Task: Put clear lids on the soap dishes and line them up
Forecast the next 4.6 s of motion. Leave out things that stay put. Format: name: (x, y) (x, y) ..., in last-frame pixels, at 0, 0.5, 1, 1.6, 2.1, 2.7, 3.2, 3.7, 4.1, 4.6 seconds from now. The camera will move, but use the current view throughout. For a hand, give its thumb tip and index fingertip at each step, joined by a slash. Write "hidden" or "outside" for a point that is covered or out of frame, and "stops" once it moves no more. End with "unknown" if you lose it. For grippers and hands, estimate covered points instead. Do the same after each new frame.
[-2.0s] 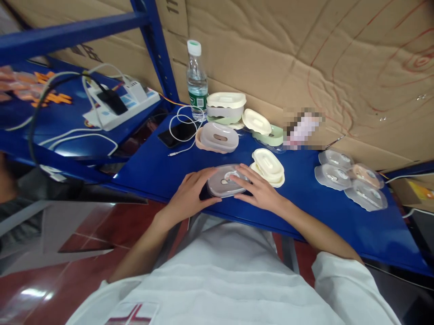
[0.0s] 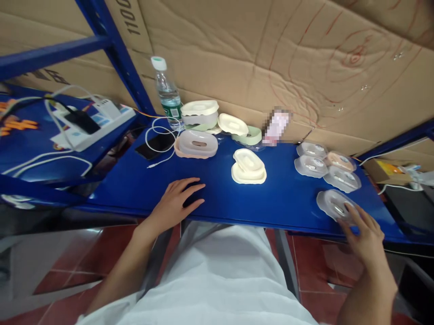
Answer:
grey soap dish with clear lid: (338, 206) (329, 191) stops
grey soap dish: (198, 144) (200, 143) (197, 173) (212, 181) (220, 183) (215, 191) (218, 194) stops
cream soap dish base: (249, 162) (249, 162) (245, 159) (217, 197) hidden hidden hidden hidden hidden hidden
green soap dish: (250, 135) (250, 135) (250, 135) (250, 135) (250, 135) (250, 135) (250, 135) (250, 135) (246, 128) (246, 128)
left hand: (202, 199)/(205, 186) (192, 155)/(198, 148) (187, 188)/(191, 185) (203, 193)/(209, 190) (213, 199)/(216, 194) (213, 206)/(214, 201) (213, 212)/(217, 203) (212, 208)/(216, 194) stops
right hand: (338, 217)/(343, 202) (312, 192)/(311, 177) (246, 173)/(244, 166) (241, 189)/(236, 177) (243, 151)/(241, 137) (237, 154)/(234, 146) (256, 146)/(253, 143) (255, 146)/(255, 134) (259, 135)/(257, 129) (263, 133)/(256, 125)

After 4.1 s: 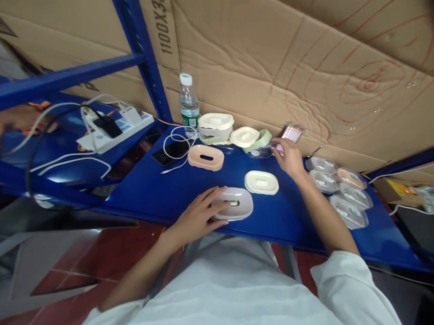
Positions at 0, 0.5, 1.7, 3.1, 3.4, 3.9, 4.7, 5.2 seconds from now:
green soap dish: (260, 141) (259, 140) (259, 152) stops
clear plastic lid: (262, 151) (261, 150) (269, 167) (233, 192) (229, 196) stops
left hand: (224, 220)/(231, 207) (224, 219)/(229, 208) (222, 220)/(228, 211) (222, 215)/(230, 210) (223, 219)/(226, 213) (224, 218)/(221, 187) (222, 218)/(219, 190) (221, 219)/(217, 192)
right hand: (272, 148)/(269, 142) (275, 146)/(269, 139) (283, 166)/(282, 165) (246, 202)/(243, 196) (240, 211)/(235, 198) (239, 223)/(233, 211) (238, 217)/(227, 214) (237, 218)/(228, 212)

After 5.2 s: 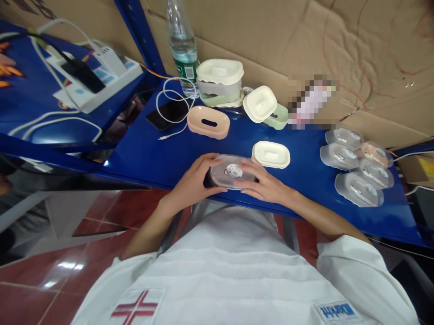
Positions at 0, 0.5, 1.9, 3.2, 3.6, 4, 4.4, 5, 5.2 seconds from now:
grey soap dish: (232, 172) (308, 151) (313, 142) stops
cream soap dish base: (260, 104) (260, 104) (234, 142) (235, 183) (235, 183) (235, 183) (235, 183) hidden hidden
green soap dish: (277, 116) (277, 116) (277, 116) (235, 162) (235, 166) (235, 169) stops
clear plastic lid: (233, 170) (310, 149) (315, 139) stops
clear plastic lid: hidden hidden (254, 90) (254, 90) (254, 90) (250, 97) (254, 94) (260, 140) (258, 172)
left hand: (226, 190)/(222, 162) (225, 188)/(228, 163) (225, 183)/(232, 165) (224, 180)/(226, 160) (225, 182)/(224, 162) (223, 183)/(224, 161) (223, 183)/(224, 163) (222, 186)/(225, 174) (224, 185)/(230, 171)
right hand: (242, 190)/(233, 183) (304, 173)/(316, 153) (236, 158)/(231, 150) (246, 183)/(238, 176) (264, 134)/(260, 120) (241, 115)/(246, 90) (258, 106)/(256, 95) (276, 144)/(273, 143) (266, 171)/(265, 166)

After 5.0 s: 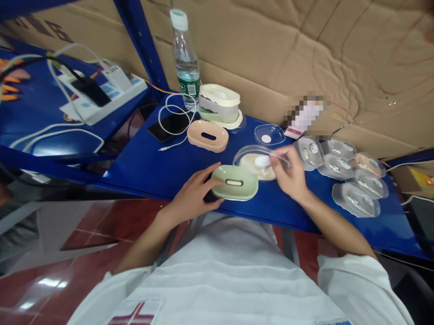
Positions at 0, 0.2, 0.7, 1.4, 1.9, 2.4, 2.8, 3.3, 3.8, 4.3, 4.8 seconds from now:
green soap dish: (234, 182) (235, 180) (237, 181) (237, 192) (236, 190) (238, 197) (238, 197) (239, 195) (272, 197) (318, 186) (325, 186)
clear plastic lid: (258, 161) (255, 187) (263, 168) (240, 188) (239, 188) (242, 196) (241, 197) (243, 194) (277, 196) (321, 184) (328, 184)
left hand: (221, 196)/(224, 184) (222, 195)/(229, 181) (224, 198)/(231, 183) (225, 209)/(228, 171) (225, 207)/(228, 174) (225, 211)/(234, 180) (225, 212)/(234, 181) (225, 209)/(232, 182) (243, 214)/(256, 186) (244, 191)/(256, 178) (241, 190)/(249, 181)
right hand: (273, 156)/(271, 155) (264, 182)/(263, 177) (268, 165)/(265, 164) (245, 216)/(237, 204) (246, 209)/(235, 192) (244, 216)/(236, 198) (243, 215)/(233, 200) (243, 215)/(233, 200) (271, 215)/(269, 199) (314, 200)/(320, 185) (307, 154)/(304, 146)

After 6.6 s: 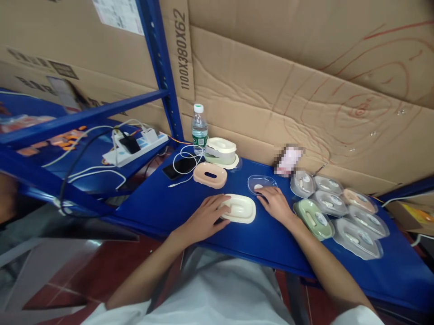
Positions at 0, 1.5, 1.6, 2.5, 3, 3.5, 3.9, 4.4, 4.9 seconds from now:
cream soap dish base: (237, 209) (240, 222) (240, 222) hidden hidden hidden hidden hidden hidden
clear plastic lid: (262, 185) (262, 182) (262, 183) (244, 215) (240, 209) (237, 209) (236, 211) (333, 180) (322, 177)
peach soap dish: (210, 175) (238, 208) (237, 207) (240, 216) (238, 211) (237, 212) (237, 214) (331, 182) (320, 180)
left hand: (227, 218)/(231, 213) (229, 222)/(234, 212) (229, 222)/(234, 211) (231, 231)/(233, 198) (228, 225)/(229, 198) (228, 228)/(229, 198) (228, 229)/(230, 199) (227, 226)/(231, 211) (227, 222)/(234, 209)
right hand: (259, 194)/(253, 190) (264, 195)/(259, 187) (265, 192)/(262, 191) (254, 203)/(251, 194) (254, 202)/(251, 191) (242, 230)/(236, 202) (243, 233)/(236, 205) (327, 190)/(340, 175) (316, 193)/(318, 177)

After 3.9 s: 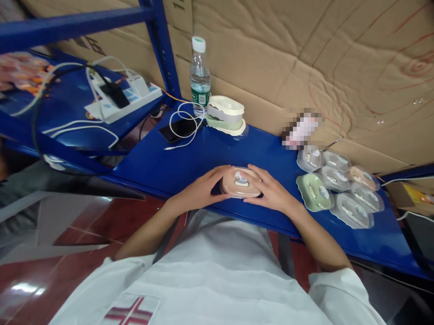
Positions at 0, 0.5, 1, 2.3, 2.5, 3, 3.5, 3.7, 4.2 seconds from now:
clear plastic lid: (241, 181) (346, 157) (335, 153) stops
peach soap dish: (241, 183) (344, 159) (332, 156) stops
cream soap dish base: (227, 105) (227, 105) (227, 105) (246, 167) (241, 170) (230, 170) (230, 170) (230, 170) hidden
grey soap dish: (225, 116) (225, 116) (225, 116) (229, 126) (222, 122) (247, 162) (244, 172) (246, 174) (248, 175)
left hand: (231, 197)/(235, 168) (230, 194)/(235, 180) (231, 191)/(238, 179) (239, 158)/(243, 151) (224, 134)/(232, 130) (246, 176)/(257, 180) (228, 178)/(243, 162) (227, 179)/(244, 160) (229, 178)/(249, 153)
right hand: (245, 201)/(240, 175) (337, 166)/(355, 152) (324, 169)/(330, 152) (258, 185)/(248, 177) (258, 187)/(246, 182) (255, 189)/(256, 170) (248, 196)/(244, 184) (253, 195)/(245, 186) (252, 194)/(247, 185)

